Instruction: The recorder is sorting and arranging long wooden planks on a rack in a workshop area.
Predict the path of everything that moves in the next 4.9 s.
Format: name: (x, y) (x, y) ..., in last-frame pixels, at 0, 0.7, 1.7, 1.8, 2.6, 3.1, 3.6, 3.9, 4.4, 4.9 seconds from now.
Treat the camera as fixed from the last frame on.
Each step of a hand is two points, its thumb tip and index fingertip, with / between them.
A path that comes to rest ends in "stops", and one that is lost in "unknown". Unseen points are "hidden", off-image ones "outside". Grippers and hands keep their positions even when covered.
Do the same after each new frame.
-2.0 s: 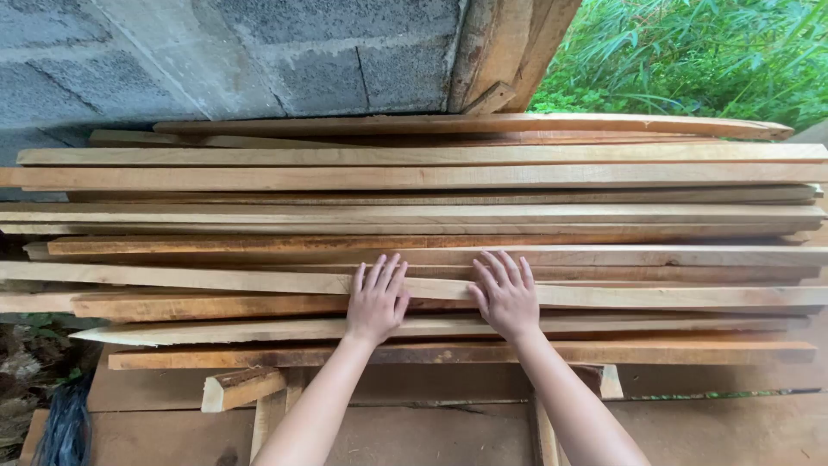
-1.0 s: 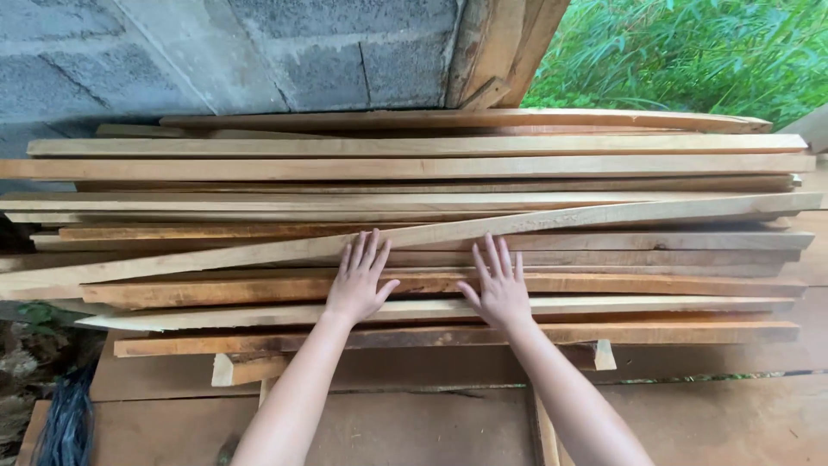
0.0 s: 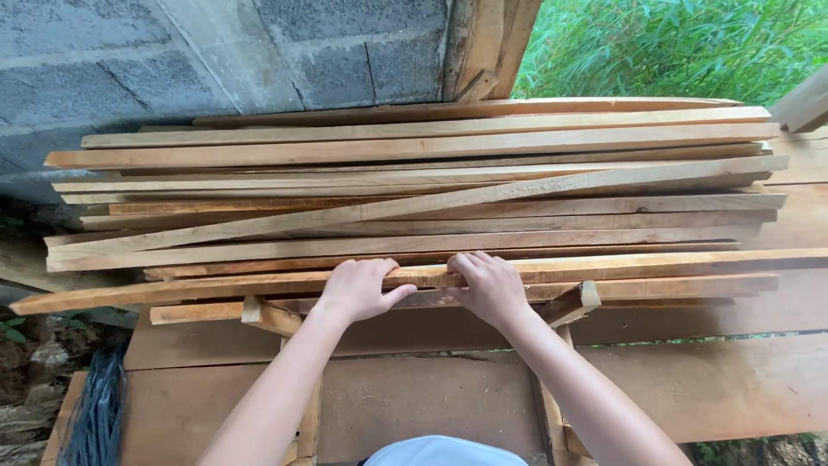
mottled orange wooden plank: (433, 276) (429, 324) (416, 342) (416, 353) (423, 401) (415, 401) (414, 404) (416, 406) (423, 403) (432, 398)
left hand: (407, 288)/(393, 272) (390, 343)/(380, 326) (390, 348)/(384, 337) (391, 360)/(385, 347) (393, 412)/(388, 393) (385, 410)/(368, 396) (386, 412)/(371, 404) (389, 413)/(373, 405) (387, 404)/(369, 405) (387, 411)/(371, 391)
right hand: (448, 290)/(456, 270) (455, 338)/(464, 315) (437, 346)/(449, 336) (440, 356)/(451, 347) (447, 405)/(458, 394) (436, 406)/(462, 402) (435, 407)/(461, 408) (438, 409)/(465, 409) (432, 400)/(461, 412) (445, 405)/(464, 390)

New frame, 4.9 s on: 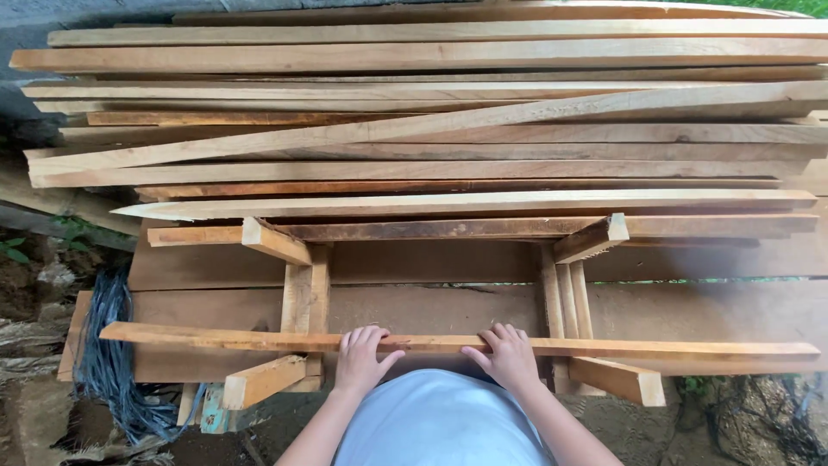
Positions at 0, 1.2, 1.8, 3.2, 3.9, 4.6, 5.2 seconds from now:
dark-stained wooden plank: (476, 229) (476, 229) (476, 229) (476, 229) (477, 224) (466, 206) (450, 276)
left hand: (403, 353)/(387, 333) (395, 363)/(376, 347) (404, 349)/(389, 348) (404, 360)/(395, 340) (392, 249)/(384, 220) (373, 229)/(363, 193) (387, 291)/(383, 270)
right hand: (464, 349)/(483, 335) (459, 361)/(480, 349) (462, 357)/(488, 353) (462, 361)/(478, 342) (496, 243)/(502, 212) (517, 222)/(525, 194) (486, 291)/(490, 266)

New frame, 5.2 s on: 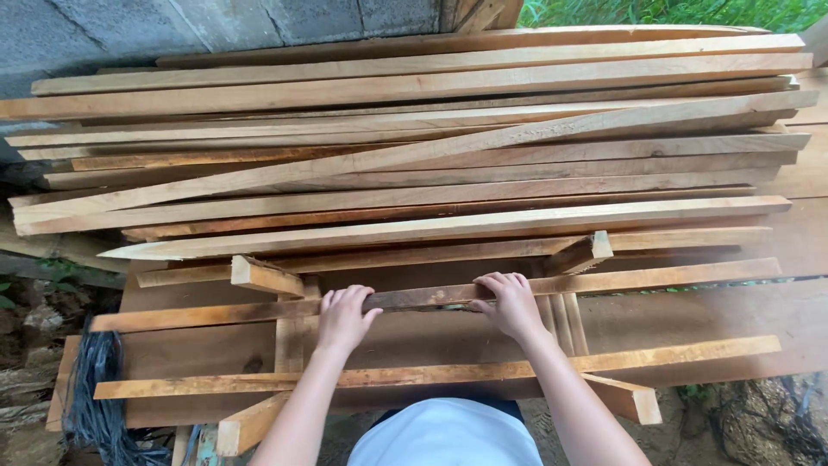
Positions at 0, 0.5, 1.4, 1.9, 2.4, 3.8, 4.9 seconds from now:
mottled orange wooden plank: (437, 374) (437, 374) (439, 379) (439, 377) (435, 313) stops
dark-stained wooden plank: (437, 295) (439, 297) (444, 357) (445, 356) (438, 295) (445, 297) (445, 297)
light tan wooden plank: (453, 252) (453, 252) (453, 252) (453, 252) (453, 252) (437, 324) (437, 376)
left hand: (377, 313)/(373, 292) (382, 320)/(370, 292) (376, 391)/(371, 343) (384, 392)/(376, 346) (381, 327)/(369, 286) (365, 345)/(360, 310) (391, 374)/(374, 378)
right hand: (474, 308)/(477, 283) (462, 310)/(465, 283) (450, 399)/(464, 339) (460, 388)/(463, 340) (454, 327)/(460, 286) (500, 336)/(506, 302) (459, 381)/(483, 379)

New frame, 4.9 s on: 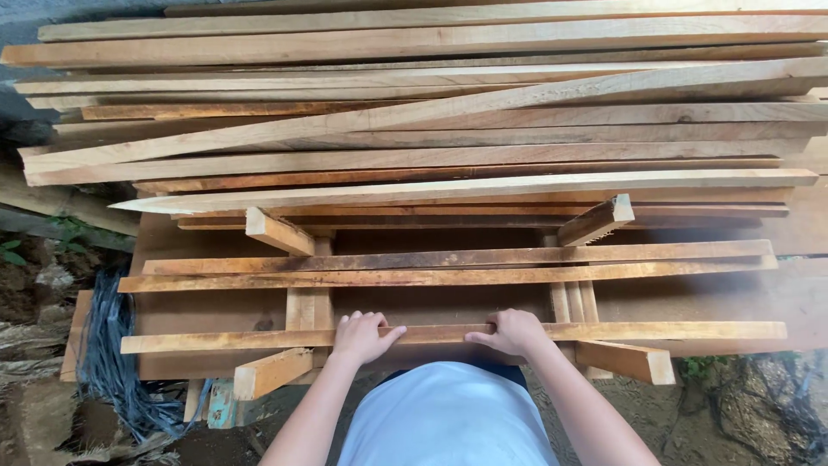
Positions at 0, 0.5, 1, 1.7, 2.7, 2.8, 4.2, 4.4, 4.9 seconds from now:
pale plank with pointed end: (463, 188) (463, 188) (463, 188) (464, 181) (459, 70) stops
reddish-orange wooden plank: (476, 208) (476, 208) (476, 208) (476, 208) (476, 208) (476, 208) (456, 260) (449, 283) (455, 301)
left hand: (401, 330)/(384, 333) (404, 335)/(388, 333) (407, 342)/(387, 330) (377, 210)/(370, 178) (394, 182)/(368, 150) (398, 208)/(379, 176) (404, 278)/(400, 259) (402, 301)/(396, 283) (395, 313)/(392, 295)
right hand: (468, 337)/(492, 337) (467, 336)/(494, 337) (465, 338)/(500, 338) (492, 200)/(499, 168) (490, 121)/(526, 82) (482, 156)/(510, 117) (489, 272)/(501, 247) (473, 298)/(484, 277) (464, 312)/(471, 290)

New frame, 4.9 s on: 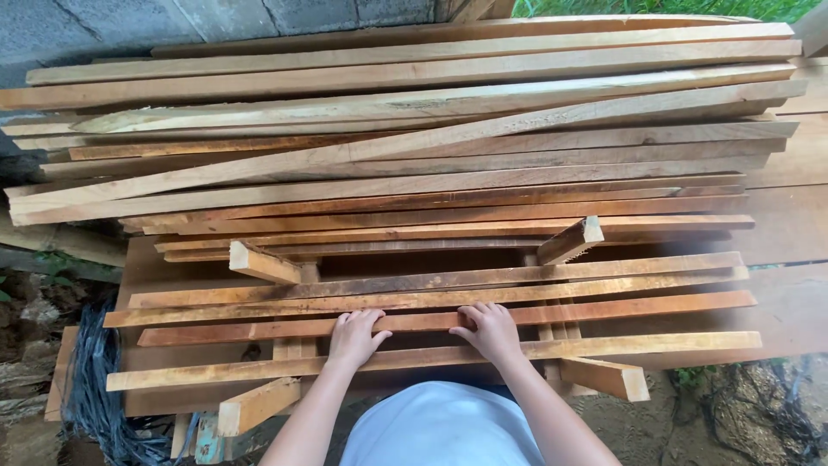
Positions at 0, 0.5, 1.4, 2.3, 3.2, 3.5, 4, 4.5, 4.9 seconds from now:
light tan wooden plank: (436, 356) (440, 353) (440, 353) (437, 357) (434, 343) (434, 346) (438, 335) stops
reddish-orange wooden plank: (445, 320) (448, 322) (448, 331) (445, 338) (448, 355) stops
left hand: (386, 335)/(383, 316) (405, 366)/(404, 346) (405, 370)/(387, 328) (379, 363)/(388, 330) (388, 353)/(388, 346) (388, 357)/(390, 341) (392, 350)/(386, 329) (402, 364)/(385, 335) (405, 368)/(385, 335)
right hand: (454, 332)/(460, 309) (452, 327)/(463, 312) (449, 342)/(461, 325) (455, 364)/(445, 337) (460, 355)/(461, 341) (457, 356)/(458, 341) (449, 343)/(455, 325) (444, 366)/(457, 327) (445, 367)/(459, 328)

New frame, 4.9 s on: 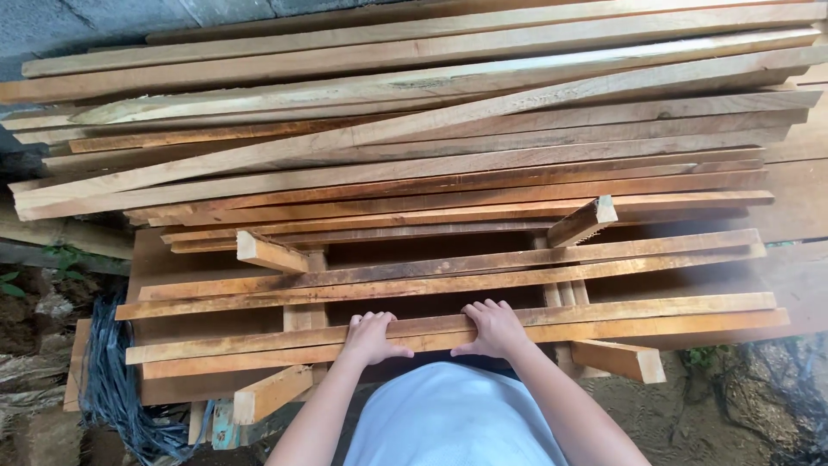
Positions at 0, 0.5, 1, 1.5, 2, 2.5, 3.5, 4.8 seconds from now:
mottled orange wooden plank: (440, 283) (440, 283) (440, 283) (440, 283) (439, 301) (448, 330) (444, 343) (445, 341)
left hand: (413, 357)/(392, 325) (413, 357)/(395, 325) (411, 351)/(392, 319) (395, 327)/(390, 307) (384, 320)/(380, 299) (402, 347)/(394, 326) (398, 354)/(393, 335) (402, 357)/(397, 337)
right hand: (453, 355)/(466, 316) (454, 353)/(468, 316) (451, 351)/(466, 315) (460, 316)/(465, 299) (477, 315)/(481, 289) (475, 342)/(480, 319) (474, 347)/(480, 328) (468, 353)/(475, 337)

